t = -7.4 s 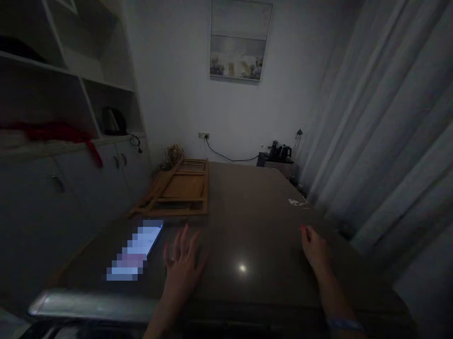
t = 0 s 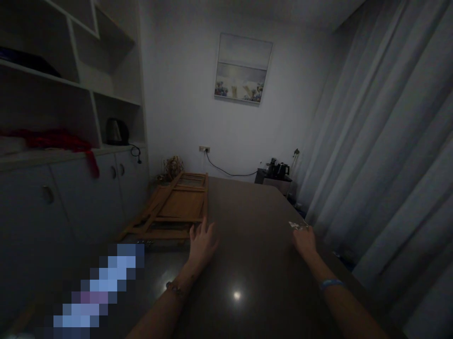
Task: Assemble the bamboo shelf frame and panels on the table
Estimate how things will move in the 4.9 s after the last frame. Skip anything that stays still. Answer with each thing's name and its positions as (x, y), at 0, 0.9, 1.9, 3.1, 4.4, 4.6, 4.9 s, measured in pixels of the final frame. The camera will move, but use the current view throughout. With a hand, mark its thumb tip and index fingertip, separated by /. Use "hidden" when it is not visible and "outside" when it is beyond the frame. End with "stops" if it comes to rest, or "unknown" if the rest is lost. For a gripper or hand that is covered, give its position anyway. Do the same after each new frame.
ladder-like bamboo side frame: (183, 200) (182, 198) hidden (308, 227) (290, 264) (288, 266) (289, 269)
left hand: (215, 237)/(214, 224) (217, 236)/(217, 223) (233, 237)/(231, 228) (184, 203)/(166, 191) (173, 227)/(172, 240) (171, 230)/(171, 245) (170, 236)/(170, 252)
right hand: (293, 233)/(293, 238) (204, 206)/(208, 206) unknown

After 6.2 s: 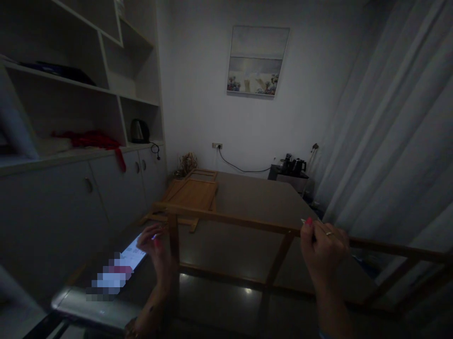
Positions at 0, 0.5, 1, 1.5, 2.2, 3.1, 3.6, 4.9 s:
right hand: (308, 221)/(306, 234) (308, 222)/(305, 233) (337, 267)/(332, 257) (312, 240)/(318, 241) (314, 248)/(314, 250) (342, 318)/(339, 322) (341, 316)/(337, 321) (299, 217)/(297, 228)

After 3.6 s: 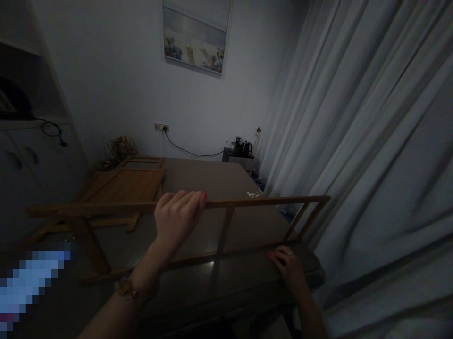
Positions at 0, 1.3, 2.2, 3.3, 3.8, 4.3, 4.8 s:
left hand: (203, 195)/(197, 205) (204, 196)/(200, 206) (77, 234)/(112, 235) (85, 245)/(111, 253) (93, 249)/(114, 260) (94, 247)/(116, 259) (97, 249)/(119, 259)
right hand: (270, 254)/(268, 258) (238, 190)/(238, 199) (240, 192)/(242, 199) (230, 233)/(225, 240) (230, 235)/(224, 234) (152, 230)/(148, 229) (123, 205)/(124, 196)

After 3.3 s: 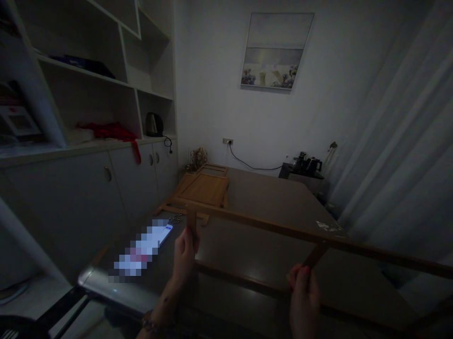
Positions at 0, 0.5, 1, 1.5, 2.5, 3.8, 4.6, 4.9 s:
ladder-like bamboo side frame: (309, 267) (307, 269) (305, 269) (305, 272) (304, 270) (317, 275) (347, 286) (350, 287)
solid bamboo shelf panel: (205, 190) (205, 190) (205, 190) (205, 190) (200, 192) (260, 195) (261, 212) (259, 211)
left hand: (188, 229)/(197, 241) (189, 233)/(196, 248) (190, 232)/(197, 247) (191, 234)/(199, 248) (191, 234)/(199, 250) (196, 236)/(201, 253) (216, 245)/(218, 264) (220, 246)/(222, 265)
right hand: (305, 269)/(294, 274) (305, 271)/(293, 266) (224, 232)/(220, 230) (202, 203)/(203, 195) (205, 208)/(200, 196) (252, 232)/(248, 228) (253, 246)/(256, 232) (249, 244)/(254, 229)

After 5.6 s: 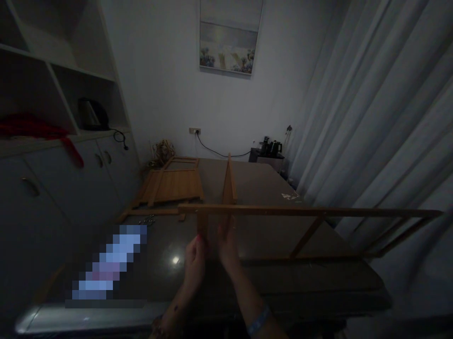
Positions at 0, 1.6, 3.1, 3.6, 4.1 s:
solid bamboo shelf panel: (229, 193) (215, 192) stops
left hand: (200, 236)/(204, 252) (204, 202)/(218, 203) (225, 209)/(221, 210) stops

